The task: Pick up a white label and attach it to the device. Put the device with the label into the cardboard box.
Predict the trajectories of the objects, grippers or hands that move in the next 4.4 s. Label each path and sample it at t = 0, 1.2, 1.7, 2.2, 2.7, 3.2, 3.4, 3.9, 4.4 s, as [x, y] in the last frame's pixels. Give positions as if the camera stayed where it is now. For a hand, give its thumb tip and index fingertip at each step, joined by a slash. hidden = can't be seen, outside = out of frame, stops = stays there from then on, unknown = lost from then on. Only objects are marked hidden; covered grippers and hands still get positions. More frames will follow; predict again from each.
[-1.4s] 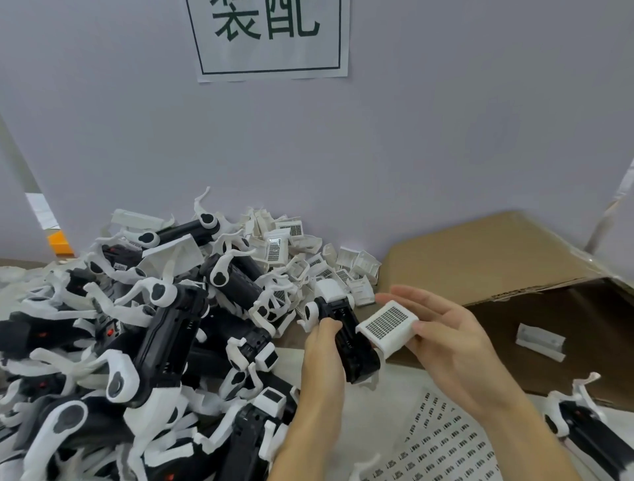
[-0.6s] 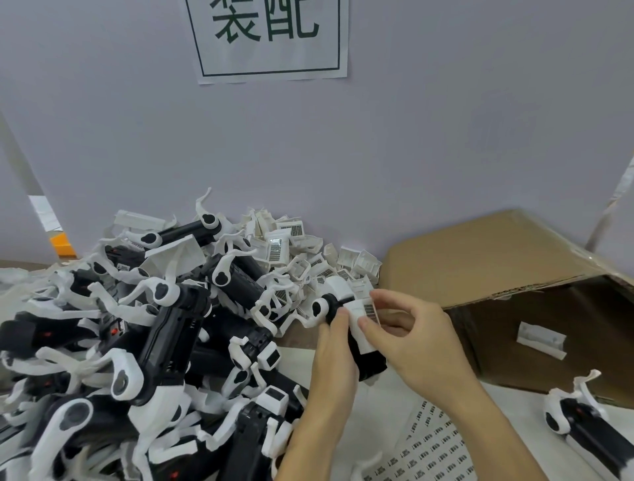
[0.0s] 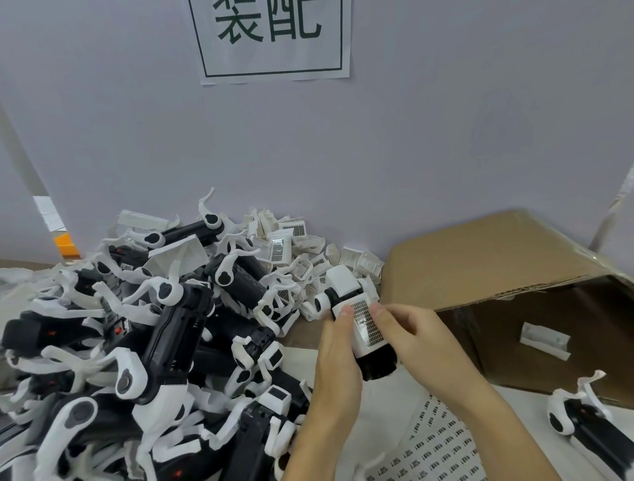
black and white robot dog toy: [361, 325] [360, 323] [362, 317] [364, 313] [362, 313] [366, 316] [370, 322] [343, 309] [394, 300]
white cover with barcode-like label: [362, 323] [360, 327] [361, 318] [363, 314] [362, 313] [366, 317] [371, 327] [345, 311] [398, 285]
left hand: [348, 303]/[368, 304] [338, 304]/[366, 317] [346, 309]/[370, 313] [354, 315]/[373, 298] [357, 307]/[369, 298] [359, 313]/[369, 301] [366, 309]/[372, 306] [350, 301]/[340, 310] [324, 296]/[324, 293]
right hand: [366, 306]/[352, 317] [352, 323]/[342, 305] [364, 321]/[353, 296] [367, 314]/[356, 294] [364, 312]/[354, 292] [369, 317]/[362, 294] [379, 307]/[362, 299] [351, 320]/[356, 304] [425, 302]/[407, 323]

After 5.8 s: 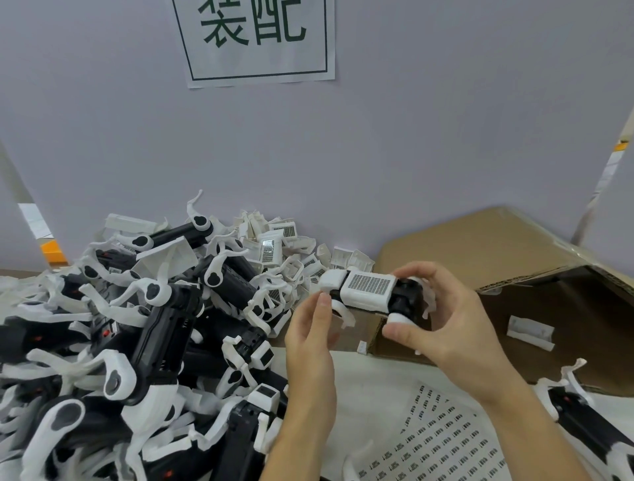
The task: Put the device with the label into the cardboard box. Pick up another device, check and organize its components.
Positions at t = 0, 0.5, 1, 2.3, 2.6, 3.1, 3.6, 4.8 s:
black and white robot dog toy: [374, 295] [347, 305] [357, 295] hidden hidden hidden hidden hidden
white cover with barcode-like label: [369, 291] [350, 304] [360, 290] hidden hidden hidden hidden hidden
black and white robot dog toy: hidden hidden hidden hidden hidden outside [339, 472] [328, 339]
left hand: [327, 298]/[326, 286] [320, 296]/[302, 302] [296, 298]/[292, 283] [323, 336]/[340, 329] [324, 325]/[342, 321] unknown
right hand: [384, 332]/[392, 279] [368, 334]/[360, 275] [365, 328]/[367, 308] [349, 355]/[338, 373] [350, 353]/[342, 378] [356, 349]/[342, 365] [364, 349]/[347, 362] [368, 342]/[346, 350]

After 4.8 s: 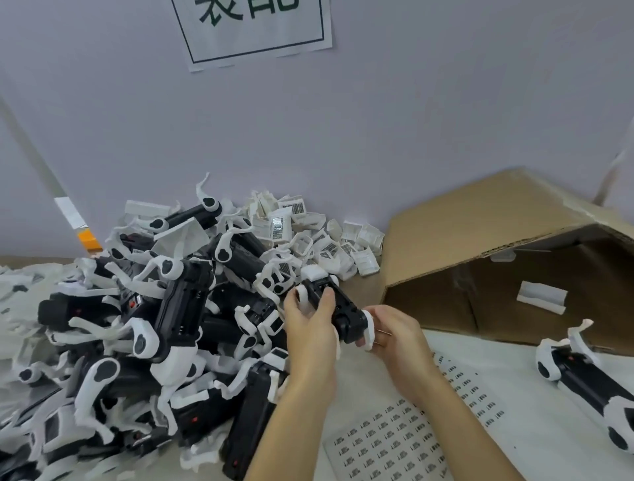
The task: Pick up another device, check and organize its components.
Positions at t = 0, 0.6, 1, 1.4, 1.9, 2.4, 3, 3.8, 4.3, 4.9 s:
black and white robot dog toy: [335, 307] [337, 293] [345, 296] [361, 295] [378, 313] [375, 314] [336, 289] [338, 282] [332, 298] [340, 299]
left hand: [329, 290]/[310, 280] [340, 287]/[306, 272] [346, 289]/[317, 269] [366, 312]/[345, 272] [378, 328]/[375, 281] [378, 320]/[366, 309] [324, 289]/[322, 286] [323, 286]/[333, 273] [327, 290]/[328, 282] [335, 296]/[336, 283]
right hand: [373, 310]/[351, 317] [334, 334]/[358, 280] [335, 333]/[346, 297] [361, 321]/[374, 273] [365, 305]/[391, 276] [363, 303]/[395, 278] [395, 300]/[398, 279] [360, 315]/[368, 277] [327, 337]/[355, 291] [352, 323]/[342, 309]

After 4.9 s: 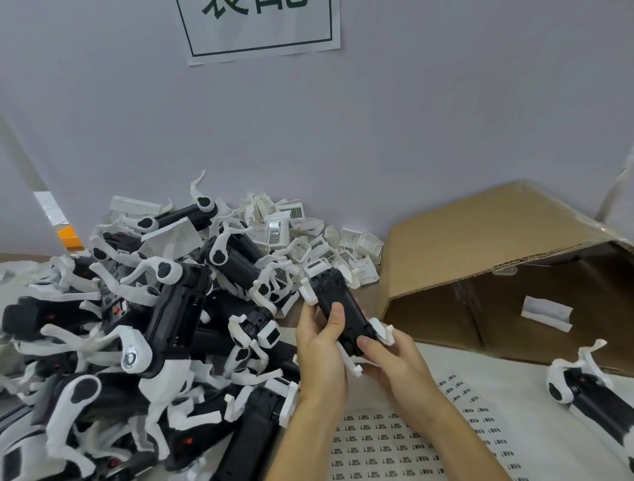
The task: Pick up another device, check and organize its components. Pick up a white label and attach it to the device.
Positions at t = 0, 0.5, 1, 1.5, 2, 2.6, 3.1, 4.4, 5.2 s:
black and white robot dog toy: [341, 310] [341, 311] [343, 313] [343, 313] [342, 313] [334, 317] [315, 307] [346, 298] [356, 295]
white cover with barcode-like label: hidden hidden hidden hidden hidden hidden hidden [393, 245] [361, 291]
left hand: [336, 307]/[337, 293] [336, 307]/[337, 295] [339, 309]/[339, 294] [338, 309]/[337, 294] [337, 310]/[338, 296] [356, 306]/[351, 301] [324, 285]/[317, 291] [361, 302]/[346, 293] [345, 287]/[357, 282]
right hand: [356, 338]/[344, 322] [357, 343]/[344, 322] [357, 344]/[353, 321] [357, 344]/[346, 330] [360, 351]/[344, 329] [373, 343]/[346, 316] [398, 293]/[367, 289] [400, 239]/[399, 217] [365, 279]/[364, 275]

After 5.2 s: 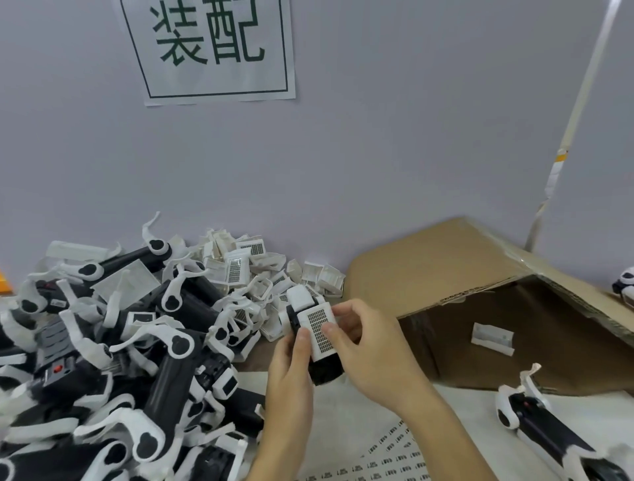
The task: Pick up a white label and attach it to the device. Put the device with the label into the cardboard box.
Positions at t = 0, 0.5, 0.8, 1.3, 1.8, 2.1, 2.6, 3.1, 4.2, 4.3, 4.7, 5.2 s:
black and white robot dog toy: [315, 335] [314, 335] [317, 336] [317, 340] [323, 334] [324, 329] [316, 325] [318, 330] [330, 324] [328, 329] [313, 325] [393, 235]
white cover with barcode-like label: [320, 331] [314, 337] [318, 340] [318, 347] [322, 339] [324, 330] [315, 323] [318, 335] [335, 319] [330, 324] [314, 319] hidden
left hand: [304, 327]/[316, 321] [312, 329]/[316, 322] [315, 322]/[316, 322] [314, 322]/[321, 329] [302, 324]/[319, 323] [319, 329]/[331, 316] [307, 326]/[322, 313] [307, 312]/[320, 315] [288, 304]/[275, 283] [300, 311]/[296, 292] [283, 310]/[280, 298] [256, 317]/[268, 294]
right hand: [323, 319]/[322, 315] [316, 324]/[312, 326] [317, 317]/[304, 316] [312, 319]/[303, 321] [317, 313]/[308, 321] [324, 319]/[311, 311] [317, 327]/[306, 311] [325, 313]/[307, 308] [341, 337]/[331, 310] [338, 342]/[329, 307] [341, 340]/[332, 307] [400, 253]/[394, 258]

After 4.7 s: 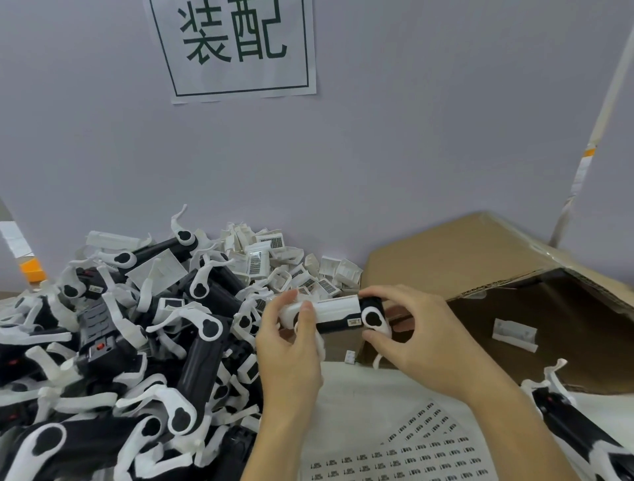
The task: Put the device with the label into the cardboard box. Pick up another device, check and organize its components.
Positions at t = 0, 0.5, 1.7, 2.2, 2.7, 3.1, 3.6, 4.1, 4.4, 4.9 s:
black and white robot dog toy: [335, 314] [414, 227] hidden hidden hidden hidden hidden hidden hidden hidden
black and white robot dog toy: hidden hidden [270, 394] [288, 398] [306, 402] [366, 348] [342, 352] [322, 338] [328, 340] [337, 343]
left hand: [306, 298]/[303, 287] [280, 305]/[291, 283] [357, 345]/[361, 339] [308, 382]/[304, 371] [327, 362]/[332, 356] [343, 334]/[365, 340] [321, 360]/[339, 365] [314, 326]/[319, 320] [331, 331]/[330, 325] [336, 332]/[339, 331]
right hand: [363, 329]/[354, 296] [422, 245]/[415, 249] [342, 372]/[331, 383] [344, 372]/[328, 369] [354, 372]/[331, 366] [375, 338]/[347, 347] [339, 367]/[339, 325] [318, 377]/[335, 319] [316, 376]/[348, 318] [319, 382]/[335, 366]

